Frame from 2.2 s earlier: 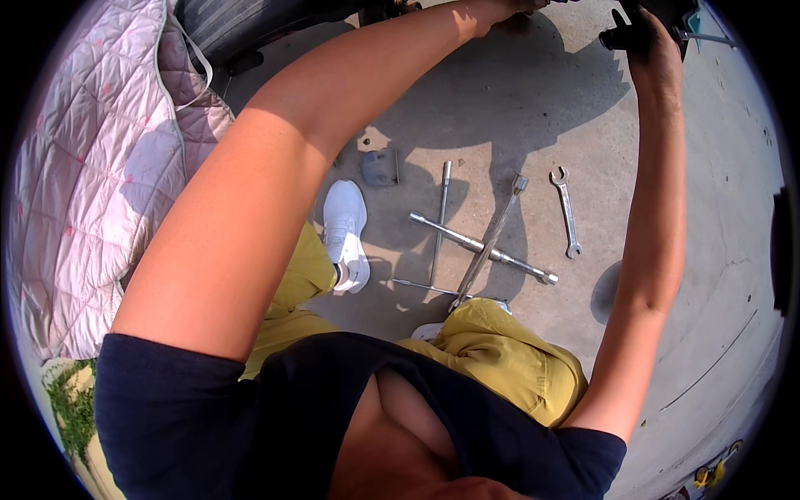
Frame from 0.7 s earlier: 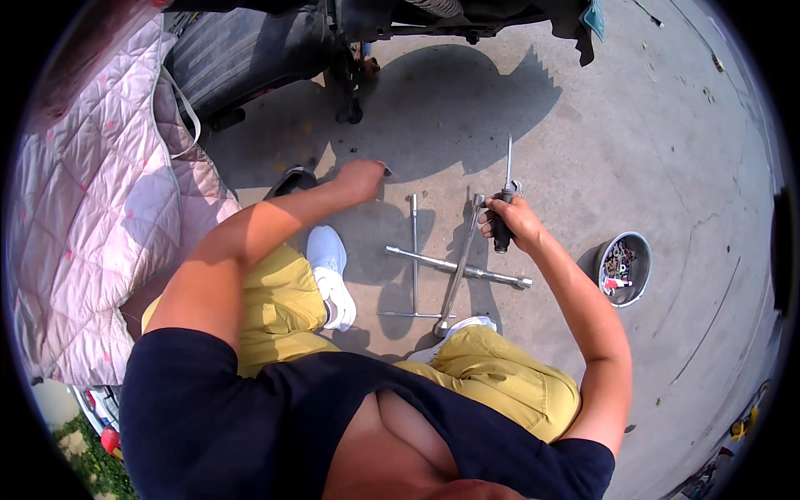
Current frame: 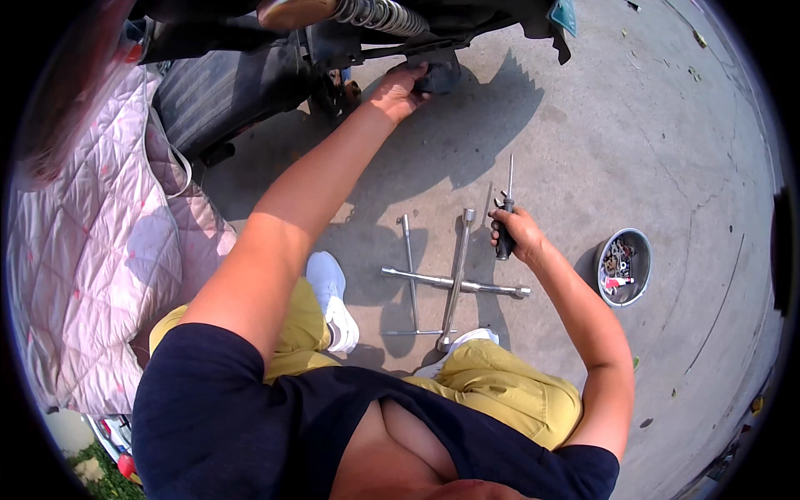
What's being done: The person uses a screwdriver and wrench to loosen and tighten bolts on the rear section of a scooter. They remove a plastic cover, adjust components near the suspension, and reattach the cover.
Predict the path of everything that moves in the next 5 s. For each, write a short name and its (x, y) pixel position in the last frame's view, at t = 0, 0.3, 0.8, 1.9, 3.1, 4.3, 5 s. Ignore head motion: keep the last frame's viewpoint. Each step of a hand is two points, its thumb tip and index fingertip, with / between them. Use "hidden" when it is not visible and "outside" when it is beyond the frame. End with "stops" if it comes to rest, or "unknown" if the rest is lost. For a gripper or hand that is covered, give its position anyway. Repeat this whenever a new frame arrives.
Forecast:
black-handled screwdriver: (508, 210) (504, 209) (488, 199) (460, 195) (482, 120) (463, 120) (453, 107)
small grey cover plate: (438, 76) (431, 72) (378, 177) hidden (375, 188) stops
left hand: (423, 61)/(425, 62) (419, 58)/(421, 61) (377, 168)/(373, 174) (413, 148)/(419, 149) (453, 58)/(458, 59) (498, 60)/(487, 31) (490, 28)/(483, 17)
right hand: (492, 211)/(492, 214) (489, 210)/(488, 213) (478, 202)/(481, 209) (466, 221)/(472, 200) (482, 131)/(479, 139) (464, 127)/(460, 127) (451, 123)/(452, 124)

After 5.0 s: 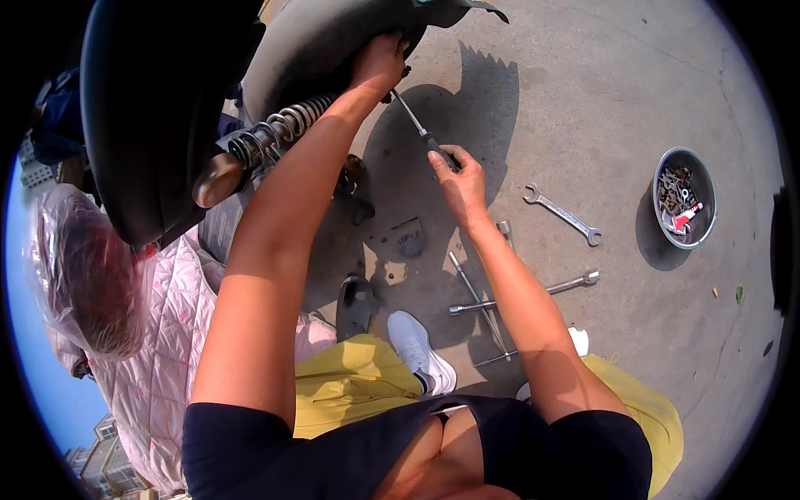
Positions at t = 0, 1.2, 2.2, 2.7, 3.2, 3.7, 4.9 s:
black-handled screwdriver: (428, 139) (425, 136) (437, 130) (445, 128) (448, 127) (449, 128) (428, 180)
left hand: (410, 43)/(399, 35) (399, 38)/(397, 37) (438, 137)/(441, 136) (446, 129)/(456, 129) (452, 122)/(463, 126) (409, 159)/(420, 164) (365, 165)/(373, 163)
right hand: (433, 155)/(438, 153) (427, 158)/(441, 147) (459, 134)/(443, 147) (469, 151)/(460, 159) (471, 151)/(470, 158) (479, 141)/(452, 159) (444, 201)/(446, 205)

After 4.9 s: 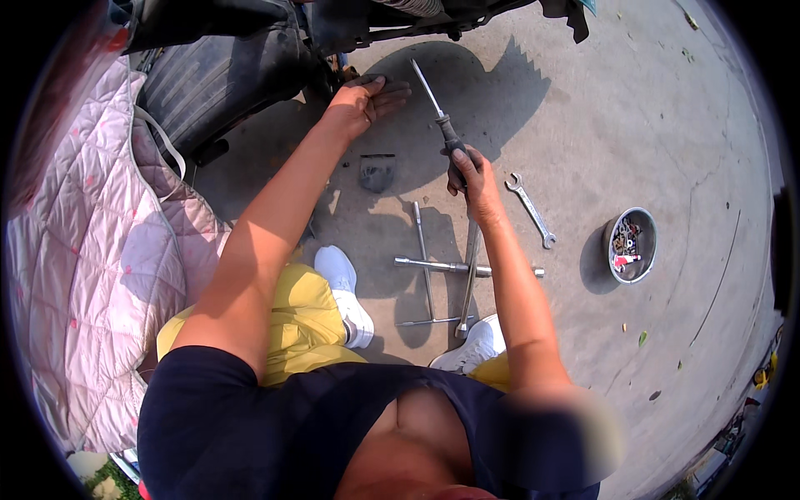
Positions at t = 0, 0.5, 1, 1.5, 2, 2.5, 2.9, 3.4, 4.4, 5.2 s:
black-handled screwdriver: (445, 125) (442, 132) (449, 132) (471, 113) (475, 117) (464, 124) (464, 136) (455, 134) (461, 118) (445, 98)
small grey cover plate: (376, 172) (376, 172) (376, 172) (376, 172) (376, 172) (387, 166) (402, 177) (397, 103) (447, 60) (450, 54)
left hand: (383, 80)/(391, 83) (393, 67)/(403, 65) (406, 65)/(417, 65) (449, 37)/(456, 39) (400, 124)/(400, 110) (385, 153)/(382, 142) (404, 160)/(401, 155) (382, 87)/(387, 88) (417, 48)/(427, 43) (419, 41)/(434, 38)
right hand: (455, 151)/(445, 156) (446, 164)/(451, 160) (466, 156)/(447, 166) (476, 140)/(462, 142) (472, 149)/(473, 134) (464, 154)/(466, 140) (465, 161)/(469, 150) (457, 161)/(461, 151) (464, 147)/(467, 145) (445, 127)/(444, 130)

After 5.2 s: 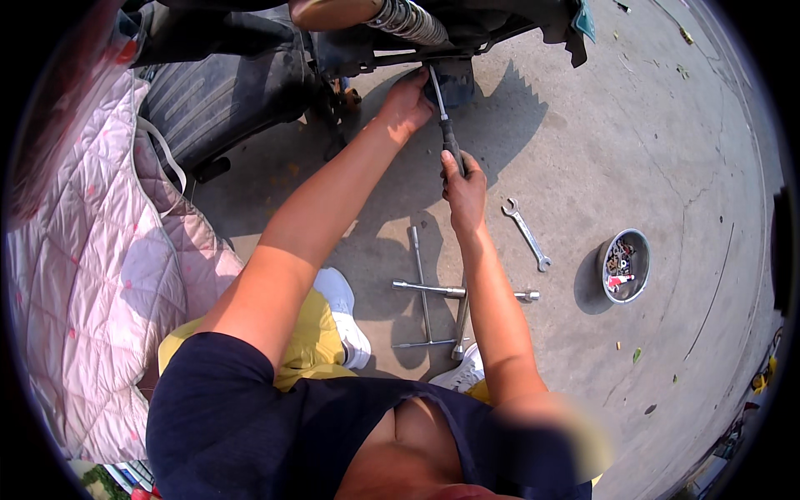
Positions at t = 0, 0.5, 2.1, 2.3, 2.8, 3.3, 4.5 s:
black-handled screwdriver: (445, 125) (446, 123) (442, 127) (445, 126) (442, 126) (445, 124) (426, 167)
left hand: (421, 66)/(435, 63) (423, 65)/(434, 60) (421, 66)/(433, 59) (419, 66)/(430, 59) (418, 65)/(431, 59) (420, 57)/(432, 59) (368, 184)/(365, 184)
right hand: (445, 154)/(443, 157) (444, 154)/(461, 146) (464, 159)/(450, 158) (467, 160)/(451, 159) (460, 157)/(445, 154) (467, 158)/(451, 164) (463, 183)/(441, 179)

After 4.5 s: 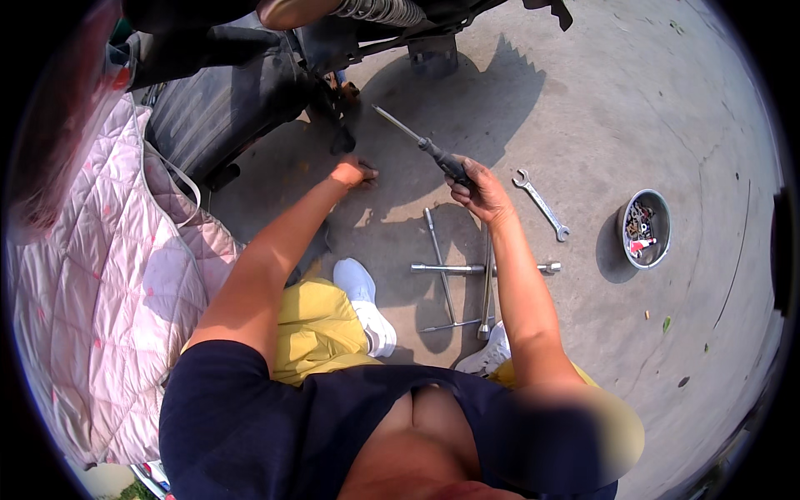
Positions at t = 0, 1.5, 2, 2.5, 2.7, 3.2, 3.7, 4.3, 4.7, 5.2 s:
black-handled screwdriver: (429, 147) (417, 139) (459, 114) (463, 107) (461, 106) (462, 102) (470, 115) (472, 119) (484, 135) (489, 134)
left hand: (378, 172)/(375, 173) (364, 81)/(376, 80) (416, 64)/(418, 70) (428, 65)/(433, 66) (427, 66)/(434, 67) (428, 65)/(438, 66) (499, 43)/(486, 32) outside outside outside
right hand: (468, 159)/(446, 157) (452, 161)/(435, 160) (464, 149)/(465, 134) (469, 138)/(467, 125) (468, 137)/(468, 124) (472, 133)/(466, 121) (478, 131)/(471, 122) (476, 131)/(469, 123) (470, 137)/(483, 121) (475, 136)/(473, 137)

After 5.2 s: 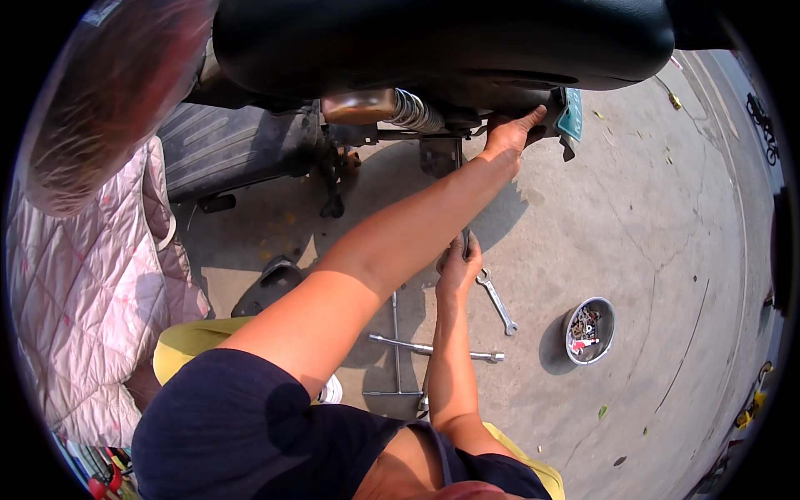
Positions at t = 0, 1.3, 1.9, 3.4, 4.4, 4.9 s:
black-handled screwdriver: (465, 235) (454, 172) (475, 227) (457, 228) (461, 205) (461, 202)
left hand: (545, 109)/(534, 105) (548, 114)/(537, 116) (546, 117)/(535, 115) (504, 152)/(495, 156) (442, 150)/(446, 148) (445, 150)/(439, 144)
right hand: (453, 235)/(450, 234) (449, 236)/(446, 234) (472, 238)/(492, 228) (467, 234)/(448, 229) (462, 226)/(463, 226) (455, 230)/(473, 214)

